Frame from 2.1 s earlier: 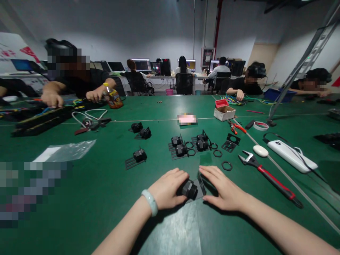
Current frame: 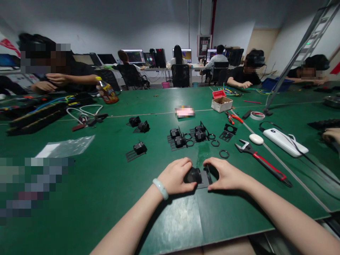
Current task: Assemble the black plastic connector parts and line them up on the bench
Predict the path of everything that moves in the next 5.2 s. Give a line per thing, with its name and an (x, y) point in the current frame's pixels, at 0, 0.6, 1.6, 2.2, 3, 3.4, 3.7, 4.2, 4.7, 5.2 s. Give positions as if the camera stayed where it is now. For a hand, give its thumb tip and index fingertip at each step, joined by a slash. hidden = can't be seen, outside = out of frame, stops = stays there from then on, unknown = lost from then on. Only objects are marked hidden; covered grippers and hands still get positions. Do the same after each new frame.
black plastic connector body: (193, 176) (198, 177) (200, 175) (201, 175) (203, 175) stops
black plastic ring nut: (224, 154) (224, 154) (224, 154) (224, 154) (224, 154) (225, 152) (224, 152) (211, 175) stops
left hand: (194, 183)/(192, 171) (200, 186)/(197, 175) (204, 186)/(203, 170) (206, 188)/(203, 170) (211, 185)/(208, 157) (210, 185)/(208, 158) stops
right hand: (211, 190)/(203, 165) (208, 194)/(200, 162) (210, 193)/(201, 164) (212, 182)/(208, 173) (213, 179)/(211, 174) (221, 158)/(221, 147) (221, 155)/(218, 149) (215, 183)/(211, 171) stops

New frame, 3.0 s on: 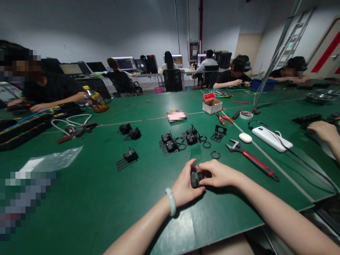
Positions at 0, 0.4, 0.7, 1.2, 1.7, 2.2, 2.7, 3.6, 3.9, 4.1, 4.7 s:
black plastic ring nut: (215, 155) (216, 154) (215, 154) (202, 178) (201, 179) (201, 179) (201, 179) (202, 181) (201, 182) (202, 181) (202, 177)
right hand: (203, 183)/(201, 178) (212, 161)/(212, 149) (212, 158)/(209, 152) (206, 187)/(201, 175) (205, 186)/(201, 174) (206, 186)/(201, 176) (204, 187)/(200, 174) (203, 183)/(202, 178) (203, 182)/(203, 178) (203, 181)/(204, 177) (201, 174)/(204, 174)

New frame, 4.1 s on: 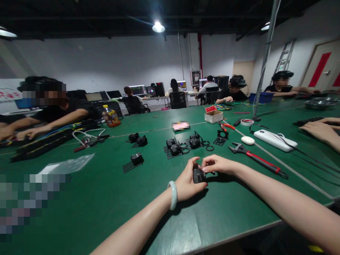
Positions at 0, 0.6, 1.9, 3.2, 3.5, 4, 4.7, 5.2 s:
left hand: (205, 185)/(200, 159) (205, 182)/(200, 159) (208, 180)/(202, 156) stops
right hand: (205, 173)/(206, 172) (202, 168)/(207, 169) (203, 164)/(205, 166) (209, 176)/(206, 167) (207, 170)/(205, 169) (208, 166)/(206, 164) (210, 176)/(207, 167) (208, 169)/(207, 166)

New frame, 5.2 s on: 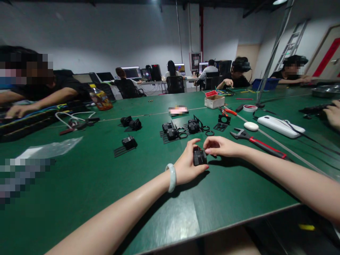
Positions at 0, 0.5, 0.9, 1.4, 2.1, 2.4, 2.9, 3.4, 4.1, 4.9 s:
right hand: (207, 155)/(206, 151) (208, 163)/(205, 152) (205, 155)/(204, 155) (210, 167)/(204, 154) (209, 166)/(204, 154) (208, 166)/(203, 154) (207, 163)/(203, 155) (206, 161)/(201, 154) (205, 159)/(203, 158) (208, 164)/(202, 152)

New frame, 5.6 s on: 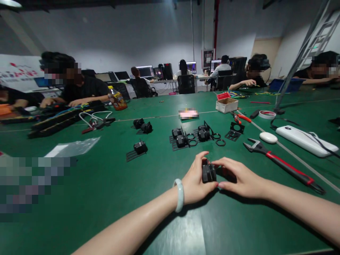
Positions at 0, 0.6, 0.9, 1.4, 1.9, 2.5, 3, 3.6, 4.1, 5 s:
black plastic connector body: (207, 173) (205, 177) (206, 190) (206, 175) (204, 179) (206, 183) (205, 190) (204, 190) stops
black slotted L-shaped bracket: (211, 172) (209, 177) (210, 189) (210, 174) (207, 178) (210, 182) (209, 189) stops
black plastic ring nut: (214, 171) (212, 177) (213, 189) (213, 174) (211, 178) (213, 181) (213, 187) (211, 189) stops
left hand: (216, 187)/(209, 156) (214, 192)/(207, 158) (216, 201)/(207, 164) (215, 190)/(208, 157) (214, 196)/(206, 160) (217, 196)/(207, 160) (216, 210)/(206, 170) (215, 207)/(206, 166) stops
right hand: (221, 189)/(212, 170) (218, 193)/(210, 172) (222, 195)/(214, 175) (221, 188)/(214, 169) (220, 192)/(213, 171) (215, 189)/(210, 174) (216, 204)/(209, 186) (214, 199)/(209, 184) (214, 197)/(209, 182) (213, 189)/(212, 188)

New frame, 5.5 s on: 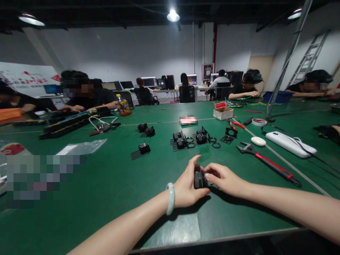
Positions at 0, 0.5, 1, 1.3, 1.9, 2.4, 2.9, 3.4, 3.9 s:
black plastic connector body: (199, 179) (206, 173) (202, 176) stops
black slotted L-shaped bracket: (202, 179) (210, 173) (206, 176) stops
black plastic ring nut: (205, 178) (212, 173) (208, 175) stops
left hand: (207, 192)/(201, 156) (214, 187)/(205, 154) (212, 186)/(203, 156) stops
right hand: (207, 175)/(205, 176) (220, 180)/(212, 169) (212, 183)/(209, 174) (212, 184)/(209, 172) (210, 181)/(207, 172) (209, 179)/(206, 172) (209, 176)/(206, 174) (209, 175)/(205, 173) (215, 187)/(206, 173)

